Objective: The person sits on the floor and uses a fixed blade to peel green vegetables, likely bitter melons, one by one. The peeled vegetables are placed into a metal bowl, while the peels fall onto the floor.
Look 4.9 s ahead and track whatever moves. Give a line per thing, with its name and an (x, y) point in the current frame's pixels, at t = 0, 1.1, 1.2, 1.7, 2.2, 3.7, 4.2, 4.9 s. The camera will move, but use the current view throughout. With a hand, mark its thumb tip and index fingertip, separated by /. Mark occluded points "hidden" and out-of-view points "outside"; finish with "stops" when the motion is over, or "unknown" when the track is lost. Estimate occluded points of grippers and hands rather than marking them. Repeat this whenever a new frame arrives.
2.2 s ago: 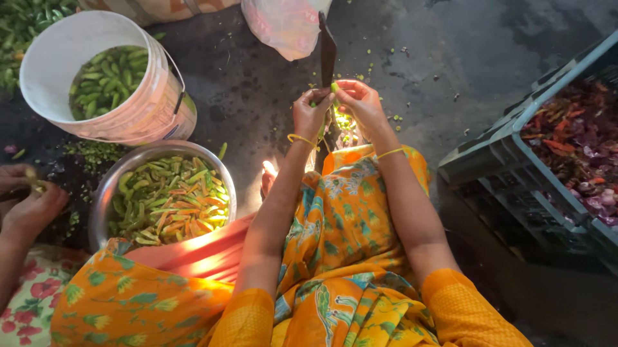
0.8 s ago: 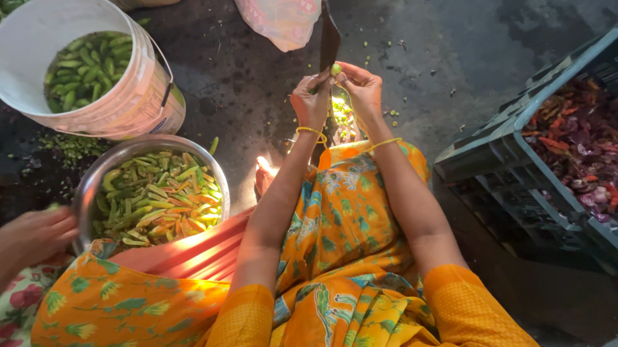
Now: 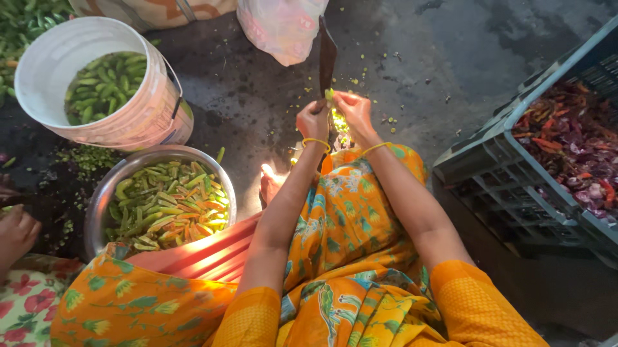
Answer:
small green gourd: (329, 95) (326, 101) (324, 109) (328, 105) (332, 104) (252, 129) hidden hidden
left hand: (328, 101)/(325, 98) (325, 105)/(321, 107) (325, 108)/(324, 112) (325, 110)/(325, 109) (331, 111)/(327, 110) (178, 82)/(178, 84) (135, 105)/(139, 109) (146, 89)/(150, 92)
right hand: (335, 96)/(332, 93) (332, 103)/(330, 101) (332, 102)/(329, 101) (330, 103)/(328, 102) (333, 103)/(330, 100) (237, 135)/(233, 137) (144, 85)/(144, 84) (151, 92)/(151, 84)

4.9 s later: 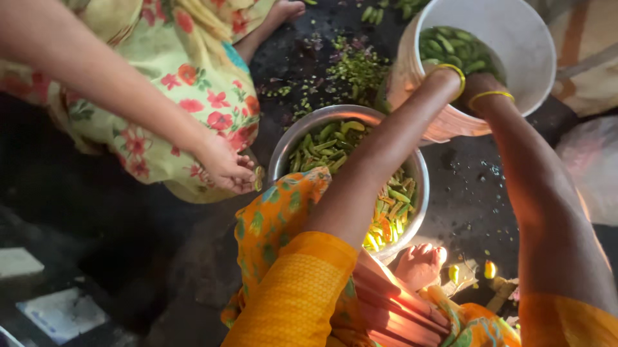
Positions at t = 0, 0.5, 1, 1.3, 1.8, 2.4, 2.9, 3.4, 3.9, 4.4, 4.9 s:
small green gourd: hidden (500, 67) (435, 163) hidden hidden hidden hidden hidden hidden hidden hidden
small green gourd: hidden hidden hidden hidden hidden (567, 320) (577, 312) (581, 306) (546, 286) (568, 324) (567, 323)
left hand: (450, 83)/(445, 86) (453, 75)/(448, 77) (457, 50)/(457, 51) (482, 52)/(494, 50) (610, 293)/outside (568, 318)/(560, 308) (575, 316)/(570, 304) (568, 295)/(570, 291) (551, 291)/(539, 278) (564, 328)/(563, 311) (574, 335)/(576, 322)
right hand: (451, 92)/(457, 84) (499, 74)/(500, 74) (434, 175)/(430, 151) (462, 214)/(456, 198) (589, 325)/(586, 310) (568, 325)/(581, 319) (591, 332)/(605, 333) (589, 322)/(595, 318) (574, 320)/(577, 313) outside/(594, 346) (582, 335)/(582, 330)

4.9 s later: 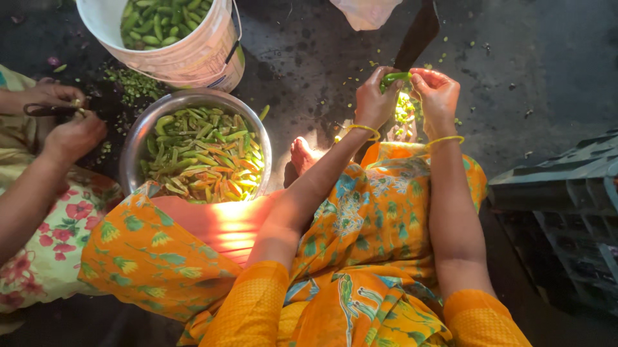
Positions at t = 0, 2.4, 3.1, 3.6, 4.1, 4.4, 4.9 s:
small green gourd: (396, 78) (335, 149) hidden hidden hidden hidden hidden
right hand: (413, 74)/(411, 71) (337, 148)/(334, 142) (327, 140)/(325, 138) (352, 122)/(344, 110) (208, 21)/(204, 11) (212, 33)/(211, 28) outside

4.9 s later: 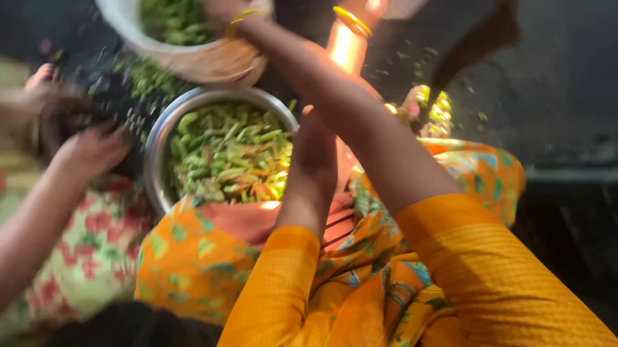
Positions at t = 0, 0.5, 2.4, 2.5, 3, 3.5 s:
small green gourd: hidden hidden (441, 157) (440, 158) (428, 164) (427, 158)
left hand: (268, 133)/(263, 135) (357, 154)/(356, 154) (429, 158)/(429, 156) (428, 159)/(427, 158) (425, 160)/(422, 160) (421, 159)/(419, 156)
right hand: (234, 43)/(236, 43) (246, 67)/(236, 64) (445, 161)/(447, 154) unknown

